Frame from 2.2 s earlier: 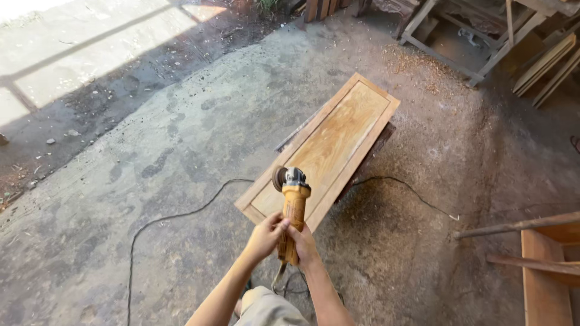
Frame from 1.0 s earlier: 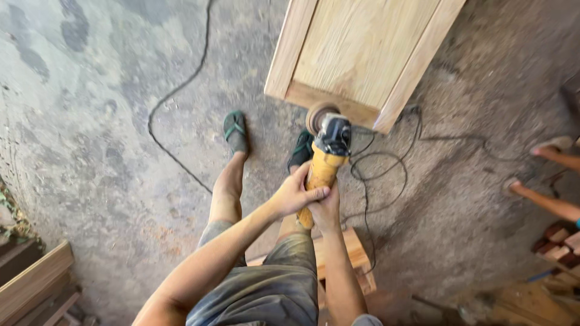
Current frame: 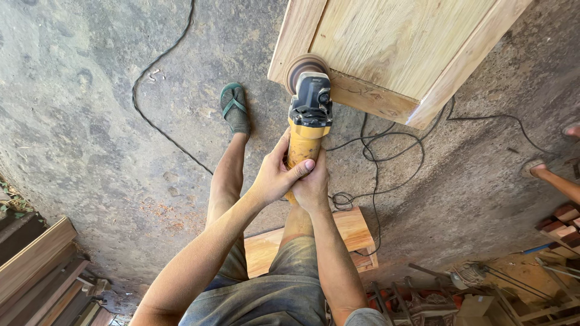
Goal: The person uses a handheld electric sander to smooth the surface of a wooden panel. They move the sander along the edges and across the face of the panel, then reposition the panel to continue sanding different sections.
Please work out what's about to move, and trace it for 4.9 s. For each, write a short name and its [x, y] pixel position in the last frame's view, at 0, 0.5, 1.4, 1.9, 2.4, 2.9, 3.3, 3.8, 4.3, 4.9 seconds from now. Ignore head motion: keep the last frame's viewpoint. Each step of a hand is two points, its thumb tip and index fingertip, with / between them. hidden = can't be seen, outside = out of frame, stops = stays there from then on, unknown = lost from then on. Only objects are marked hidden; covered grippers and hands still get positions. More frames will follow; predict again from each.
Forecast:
yellow and black electric disc sander: [307, 129] [313, 140] [309, 138] [308, 137] [305, 141] [300, 140] [300, 141] [307, 144] [307, 132] [318, 123]
left hand: [313, 165]/[297, 124] [316, 174]/[300, 132] [310, 174]/[294, 132] [310, 174]/[295, 132] [306, 176]/[293, 135] [301, 175]/[286, 134] [300, 176]/[287, 136] [307, 177]/[294, 137] [308, 169]/[293, 127] [316, 159]/[305, 117]
right hand: [282, 165]/[307, 144] [285, 171]/[308, 152] [279, 170]/[305, 152] [279, 170]/[304, 154] [277, 172]/[302, 156] [272, 172]/[297, 154] [271, 174]/[296, 156] [277, 174]/[303, 156] [277, 166]/[302, 149] [284, 154]/[311, 138]

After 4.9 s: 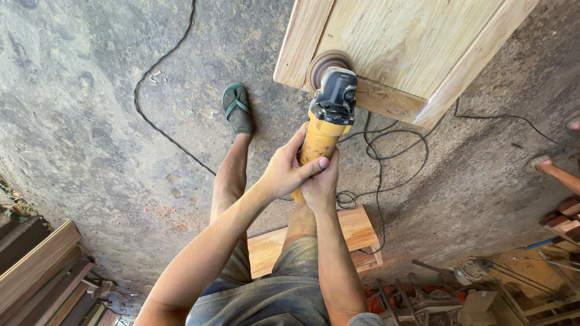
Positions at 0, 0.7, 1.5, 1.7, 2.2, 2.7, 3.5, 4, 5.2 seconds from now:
yellow and black electric disc sander: [326, 125] [327, 130] [316, 143] [315, 152] [300, 146] [312, 134] [328, 149] [308, 130] [303, 122]
left hand: [326, 162]/[313, 119] [326, 168]/[314, 126] [317, 179]/[303, 138] [316, 185]/[305, 145] [303, 182]/[290, 141] [313, 172]/[300, 130] [321, 181]/[310, 140] [309, 168]/[293, 125] [306, 161]/[289, 118]
right hand: [292, 156]/[318, 139] [293, 163]/[320, 145] [286, 175]/[312, 158] [286, 181]/[312, 163] [273, 179]/[298, 159] [283, 167]/[307, 151] [293, 172]/[317, 158] [278, 164]/[304, 145] [275, 159]/[301, 139]

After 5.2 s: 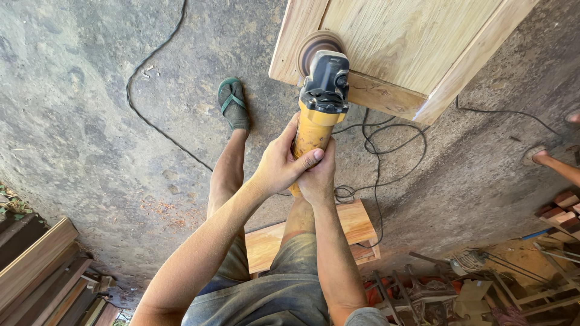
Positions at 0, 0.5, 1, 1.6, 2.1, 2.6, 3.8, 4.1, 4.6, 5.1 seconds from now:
yellow and black electric disc sander: [320, 113] [303, 125] [316, 130] [333, 128] [336, 107] [341, 114] [383, 103] [369, 105] [370, 112] [368, 115]
left hand: [324, 155]/[305, 108] [310, 163]/[292, 119] [317, 165]/[300, 123] [333, 165]/[317, 123] [343, 149]/[325, 104] [342, 150]/[323, 108] [386, 141]/[364, 101] [386, 141]/[364, 103] [385, 144]/[363, 108] [386, 148]/[361, 110]
right hand: [288, 152]/[315, 132] [277, 162]/[303, 142] [284, 162]/[309, 144] [298, 160]/[323, 142] [303, 147]/[329, 128] [307, 143]/[329, 127] [353, 135]/[370, 122] [344, 140]/[363, 124] [345, 143]/[365, 125] [344, 146]/[366, 127]

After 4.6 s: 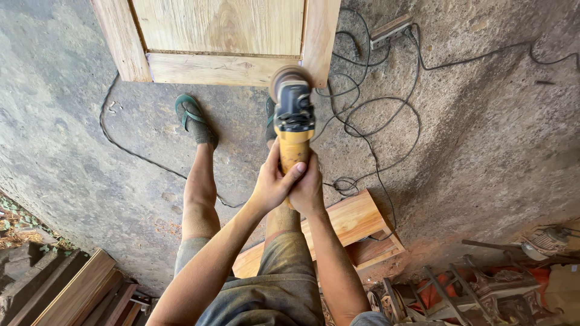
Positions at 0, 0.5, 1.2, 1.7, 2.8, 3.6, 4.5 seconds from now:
yellow and black electric disc sander: [294, 133] [293, 137] [310, 139] [307, 122] [304, 137] [315, 113] [228, 144]
left hand: [306, 164]/[287, 130] [306, 168]/[287, 133] [316, 167]/[296, 129] [313, 154]/[295, 120] [311, 169]/[292, 132] [322, 148]/[299, 110] [233, 179]/[221, 144]
right hand: [275, 167]/[300, 144] [275, 171]/[302, 146] [286, 167]/[311, 145] [284, 156]/[309, 135] [283, 168]/[307, 148] [294, 150]/[318, 128] [213, 179]/[238, 156]

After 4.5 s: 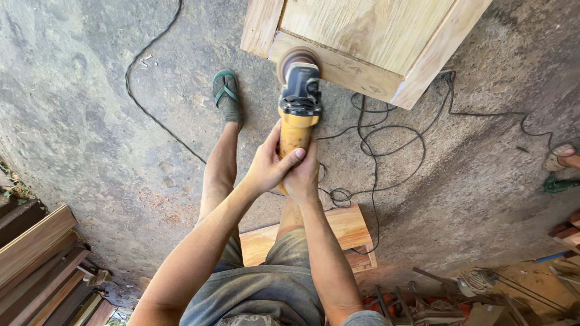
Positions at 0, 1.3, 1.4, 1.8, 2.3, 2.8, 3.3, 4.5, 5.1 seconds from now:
yellow and black electric disc sander: [298, 117] [325, 114] [314, 111] [296, 109] [330, 114] [373, 105] [416, 127] [382, 173] [309, 143]
left hand: [303, 153]/[289, 115] [329, 151]/[313, 111] [319, 148]/[304, 109] [307, 146]/[292, 110] [337, 151]/[322, 113] [376, 143]/[359, 102] [426, 167]/[404, 122] [394, 232]/[374, 173] [322, 188]/[321, 150]
right hand: [273, 151]/[300, 132] [298, 147]/[322, 133] [288, 147]/[313, 131] [274, 148]/[301, 128] [304, 148]/[329, 132] [340, 138]/[363, 122] [384, 157]/[404, 138] [366, 216]/[388, 182] [318, 192]/[329, 153]

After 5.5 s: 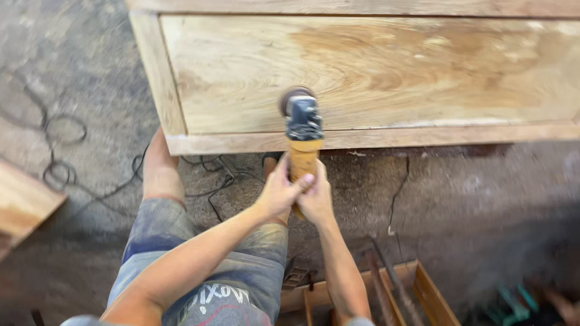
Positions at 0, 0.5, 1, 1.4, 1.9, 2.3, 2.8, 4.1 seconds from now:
yellow and black electric disc sander: [304, 143] [357, 144] [272, 111] [260, 95] [242, 91] [222, 87] [267, 82] [317, 80]
left hand: [313, 182]/[301, 155] [361, 178]/[349, 151] [289, 139]/[278, 120] [268, 118]/[252, 99] [247, 109]/[234, 96] [227, 103]/[220, 93] [268, 104]/[257, 92] [333, 99]/[314, 85]
right hand: [295, 186]/[308, 162] [342, 179]/[354, 158] [274, 152]/[279, 124] [261, 131]/[268, 106] [240, 126]/[250, 102] [222, 123]/[233, 98] [258, 115]/[271, 96] [316, 114]/[327, 94]

